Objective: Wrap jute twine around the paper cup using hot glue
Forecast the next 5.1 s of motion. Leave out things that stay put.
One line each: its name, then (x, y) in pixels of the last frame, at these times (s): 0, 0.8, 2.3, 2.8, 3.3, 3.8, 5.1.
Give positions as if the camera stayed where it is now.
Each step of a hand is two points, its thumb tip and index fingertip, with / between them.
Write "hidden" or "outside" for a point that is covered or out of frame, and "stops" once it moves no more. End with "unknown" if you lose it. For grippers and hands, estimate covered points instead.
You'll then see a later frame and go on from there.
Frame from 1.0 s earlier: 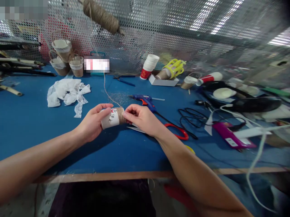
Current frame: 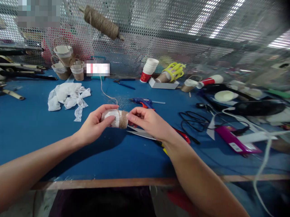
paper cup partly wrapped in twine: (116, 119) (118, 128) (115, 122) stops
blue hot glue gun: (145, 104) (145, 104) (151, 114) (148, 116) stops
left hand: (116, 116)/(117, 109) (120, 124)/(123, 121) (116, 119)/(118, 116) (115, 118)/(118, 116) (116, 118)/(118, 116) (115, 119)/(117, 116) (116, 120)/(118, 117)
right hand: (125, 116)/(129, 120) (129, 106)/(119, 115) (143, 124)/(152, 133) (141, 126)/(151, 135) (142, 127)/(158, 136) (144, 125)/(150, 133) (145, 124)/(151, 133)

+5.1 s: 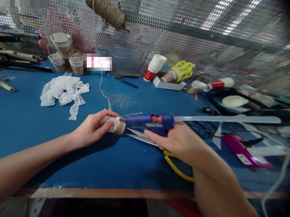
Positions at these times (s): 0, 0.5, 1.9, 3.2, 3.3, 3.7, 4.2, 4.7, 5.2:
right hand: (147, 129)/(153, 140) (149, 130)/(158, 139) (146, 130)/(160, 142) (145, 130)/(160, 141) (146, 130)/(160, 142) (148, 131)/(147, 135) (143, 135)/(141, 134) (145, 131)/(162, 144) (143, 127)/(157, 139)

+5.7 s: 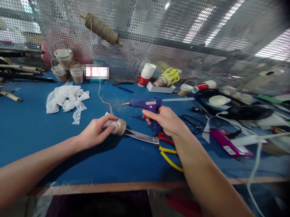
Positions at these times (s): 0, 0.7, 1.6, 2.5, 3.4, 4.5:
paper cup partly wrapped in twine: (116, 125) (117, 127) (117, 127) (120, 132) (120, 132) (118, 121)
blue hot glue gun: (149, 105) (142, 108) stops
strand of jute twine: (103, 101) (104, 100) (124, 96) (123, 101) (119, 104) (112, 100)
left hand: (114, 126)/(118, 120) (116, 132)/(123, 126) (117, 125)/(119, 118) (118, 133)/(120, 127) (116, 134)/(118, 129) (114, 131)/(118, 119)
right hand: (141, 111)/(145, 115) (126, 108)/(128, 115) (126, 109)/(131, 109) (125, 113)/(130, 114) (121, 118)/(127, 117) (127, 112)/(131, 119)

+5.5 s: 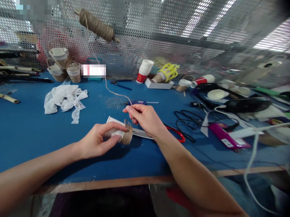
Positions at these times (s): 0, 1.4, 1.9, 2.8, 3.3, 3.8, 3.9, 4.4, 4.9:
paper cup partly wrapped in twine: (120, 131) (113, 126) (114, 127) (110, 120) stops
blue hot glue gun: (140, 103) (140, 103) (140, 103) (140, 105) (142, 106) (144, 115) (143, 116) stops
strand of jute twine: (118, 95) (106, 98) stops
left hand: (119, 136)/(126, 131) (116, 128)/(118, 119) (115, 125)/(116, 120) (110, 121)/(113, 117) stops
right hand: (126, 107)/(124, 113) (117, 123)/(114, 117) (118, 116)/(115, 117) (140, 108)/(142, 106) (138, 117)/(138, 118) (137, 124)/(142, 130) (137, 125)/(142, 131) (136, 125)/(141, 131) (137, 127)/(146, 135)

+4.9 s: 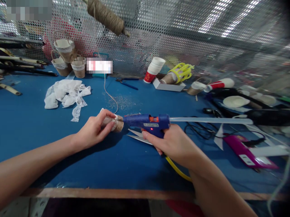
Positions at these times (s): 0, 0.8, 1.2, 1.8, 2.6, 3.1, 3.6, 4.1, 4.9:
right hand: (141, 131)/(151, 142) (142, 133)/(154, 145) (142, 133)/(147, 139) (143, 133)/(140, 133) (142, 132)/(141, 135) (144, 134)/(140, 135) (143, 134)/(140, 136) (143, 135)/(141, 137) (143, 131)/(146, 139)

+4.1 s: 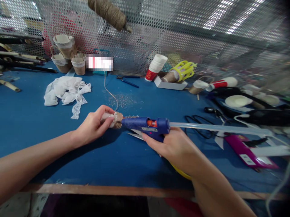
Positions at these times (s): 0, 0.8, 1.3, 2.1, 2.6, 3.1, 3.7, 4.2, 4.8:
blue hot glue gun: (149, 125) (151, 121) (150, 119) (151, 119) (151, 121) (149, 123) (148, 125) (148, 124) (150, 121)
left hand: (112, 118)/(112, 115) (112, 123)/(115, 118) (112, 126)/(116, 122) (112, 127)/(116, 123) (112, 123)/(115, 118) (112, 119)/(112, 115) (112, 118)/(112, 115) (112, 118)/(112, 114) (112, 121)/(114, 116)
right hand: (143, 133)/(141, 135) (144, 129)/(146, 137) (143, 128)/(151, 140) (144, 129)/(158, 143) (143, 130)/(151, 140) (143, 131)/(144, 136) (142, 132)/(142, 137) (143, 132)/(145, 140) (143, 129)/(146, 139)

